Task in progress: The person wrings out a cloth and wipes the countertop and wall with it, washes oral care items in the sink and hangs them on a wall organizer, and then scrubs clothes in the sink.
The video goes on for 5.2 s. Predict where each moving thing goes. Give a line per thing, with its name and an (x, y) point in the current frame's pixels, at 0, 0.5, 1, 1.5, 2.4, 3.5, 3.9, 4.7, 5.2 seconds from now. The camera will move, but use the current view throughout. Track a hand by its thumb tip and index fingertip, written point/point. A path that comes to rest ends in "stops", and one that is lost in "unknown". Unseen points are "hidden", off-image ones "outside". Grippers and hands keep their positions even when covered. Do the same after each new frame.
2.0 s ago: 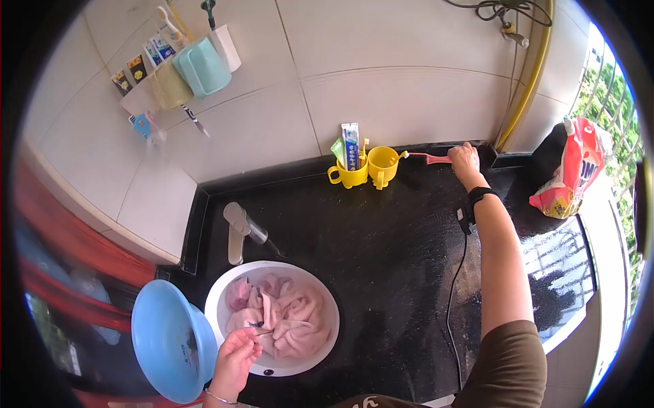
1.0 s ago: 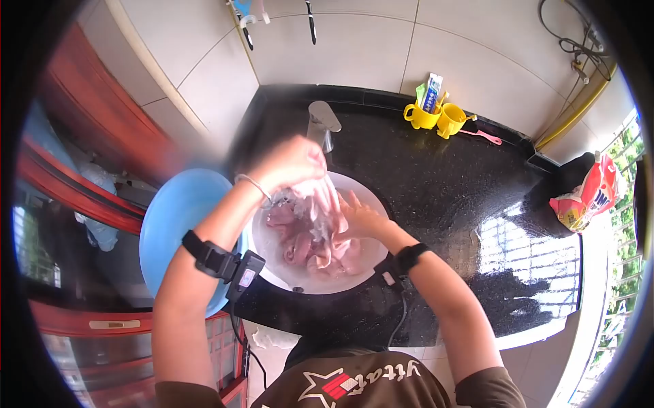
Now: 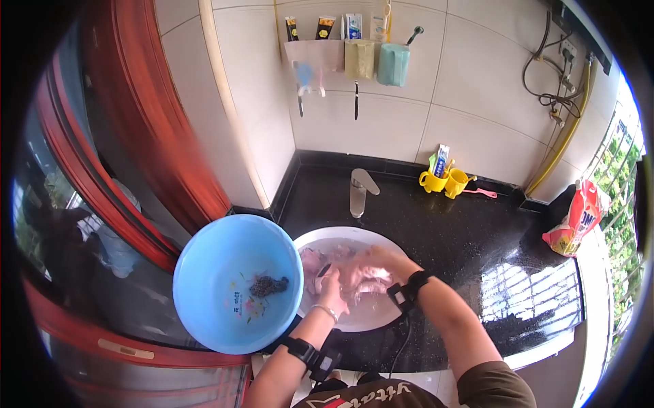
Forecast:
pink cloth: (358, 273) (374, 248) (371, 256) (370, 245) (362, 262) (553, 278) (566, 309) (553, 284) (572, 286)
left hand: (339, 268)/(340, 272) (350, 242)/(372, 240) (336, 253)/(365, 266) (374, 252)/(375, 236) (389, 290)/(388, 286) (542, 275)/(542, 271) (564, 320)/(570, 301) (531, 331)/(535, 320) (541, 327)/(544, 317)
right hand: (358, 262)/(358, 262) (410, 211)/(397, 223) (396, 220)/(371, 231) (387, 215)/(378, 227) (344, 253)/(346, 248) (602, 245)/(604, 232) (596, 301)/(598, 299) (555, 277)/(559, 267) (581, 284)/(581, 274)

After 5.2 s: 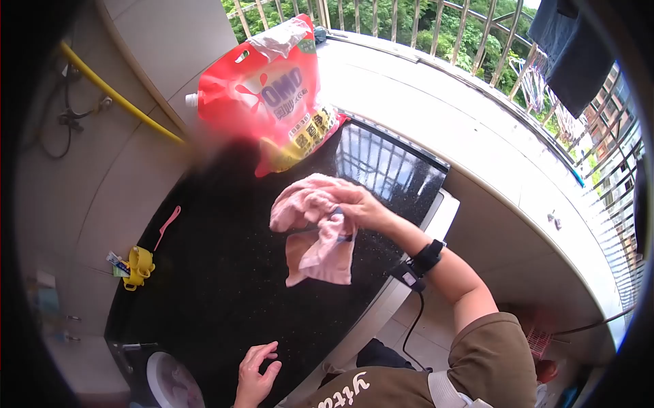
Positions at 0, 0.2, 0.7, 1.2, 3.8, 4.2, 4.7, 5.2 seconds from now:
pink cloth: (317, 226) (383, 170) (386, 178) (300, 303) hidden (65, 264) (72, 305) (57, 256)
left hand: (281, 363)/(277, 345) (269, 375)/(266, 359) (284, 356)/(286, 341) (252, 393)/(246, 380) unknown
right hand: (329, 209)/(314, 194) (371, 167)/(385, 142) (397, 187)/(385, 174) (314, 336)/(298, 321) unknown

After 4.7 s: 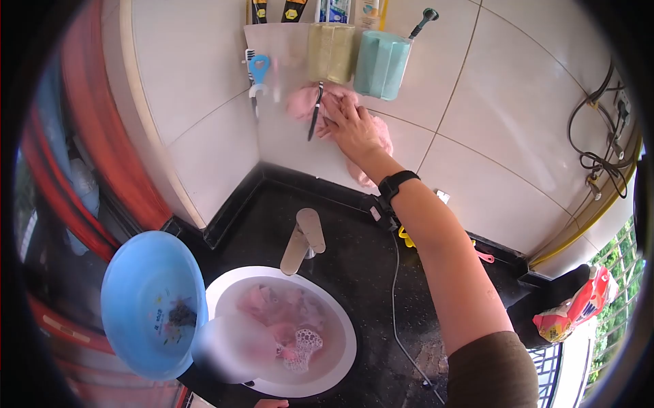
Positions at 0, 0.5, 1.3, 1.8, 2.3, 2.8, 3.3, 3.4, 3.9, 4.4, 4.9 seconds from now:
pink cloth: (337, 117) (456, 109) (390, 278) (540, 274) (525, 238) (404, 181) (495, 195) (542, 189) (377, 190) (558, 207) (562, 200)
pair of yellow cups with toothpaste and toothbrushes: (408, 236) (408, 236) (408, 236) (426, 236) (425, 239) (366, 281) (341, 301) (343, 303) (338, 321) (357, 314) (386, 323)
left hand: outside/(285, 405) (297, 405)/(293, 399) (346, 384)/(353, 372) (443, 265)/(452, 248) (450, 260)/(442, 252) (402, 309)/(398, 298) (375, 334)/(374, 321) (373, 334)/(373, 321) (367, 353)/(368, 345) (395, 355)/(399, 342) (436, 367)/(444, 354)
right hand: (336, 131)/(333, 120) (471, 118)/(457, 113) (407, 269)/(396, 258) (547, 277)/(551, 263) (513, 232)/(537, 235) (395, 208)/(396, 187) (504, 210)/(517, 194) (535, 200)/(550, 194) (380, 191)/(376, 172) (560, 205)/(575, 197) (559, 192)/(572, 195)

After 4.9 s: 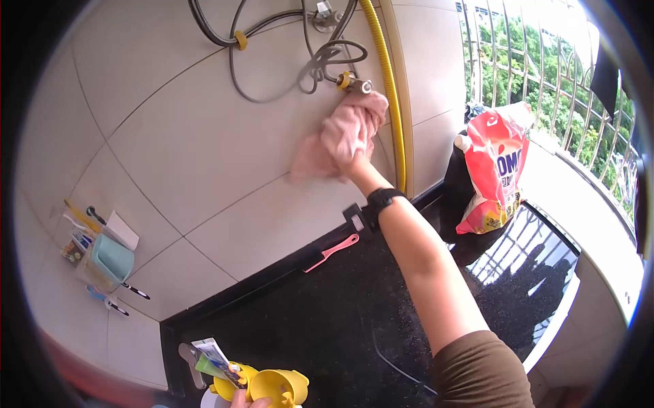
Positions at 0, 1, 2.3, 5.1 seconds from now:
pink cloth: (342, 135) (361, 109) (276, 95) hidden
pair of yellow cups with toothpaste and toothbrushes: (256, 386) outside outside hidden
left hand: outside/(269, 402) outside outside unknown
right hand: (327, 136)/(352, 115) (390, 86)/(386, 62) (256, 119)/(252, 93) unknown

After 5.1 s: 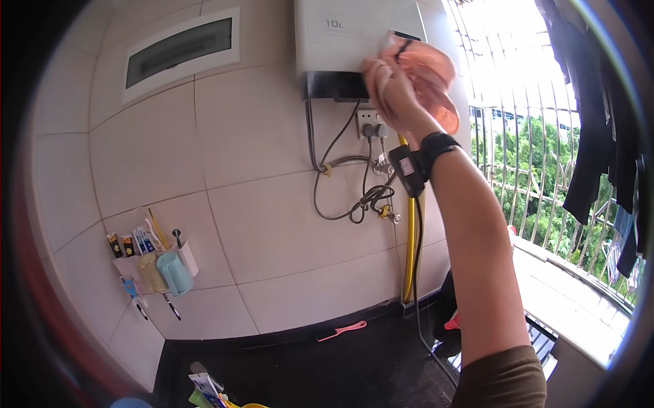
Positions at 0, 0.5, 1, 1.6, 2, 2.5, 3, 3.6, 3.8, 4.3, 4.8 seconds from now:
pink cloth: hidden hidden (264, 159) (298, 249) (310, 309) (392, 272) (427, 301) (378, 335) (344, 345) (388, 306) (323, 330)
pink long-handled brush: (342, 330) (342, 330) (342, 330) (342, 330) (342, 330) (342, 330) (342, 330) (327, 334) (291, 344) (284, 350) (284, 350)
pair of yellow cups with toothpaste and toothbrushes: hidden hidden outside outside outside outside (288, 402) outside outside outside outside

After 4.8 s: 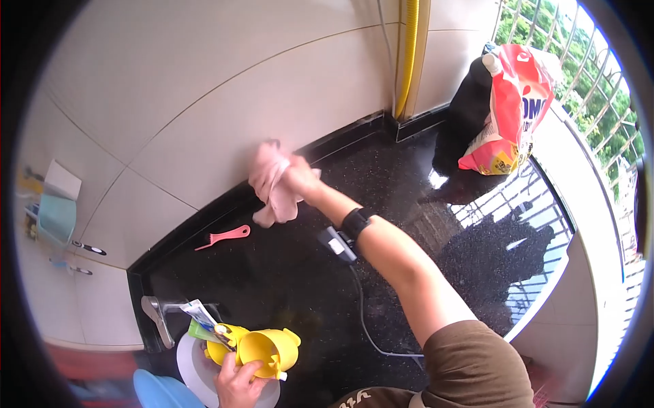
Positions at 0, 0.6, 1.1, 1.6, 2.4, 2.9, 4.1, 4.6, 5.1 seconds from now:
pink cloth: (274, 182) (343, 186) (376, 142) (390, 236) (373, 204) (270, 280) (185, 185) (103, 252) (100, 256)
pink long-handled brush: (223, 238) (223, 238) (223, 238) (223, 238) (218, 241) (205, 309) outside outside outside
pair of yellow cups with toothpaste and toothbrushes: (248, 348) (244, 347) (246, 266) (264, 193) stops
left hand: (264, 374)/(257, 364) (265, 371)/(254, 362) (267, 299)/(254, 286) (298, 203)/(272, 184) (235, 242)/(234, 233) (211, 308)/(206, 309) outside outside outside
right hand: (283, 161)/(276, 156) (310, 191)/(317, 169) (376, 139)/(373, 118) (393, 236)/(391, 221) (356, 197)/(363, 180) (252, 273)/(245, 257) (173, 201)/(180, 182) (97, 253)/(97, 233) (100, 264)/(94, 256)

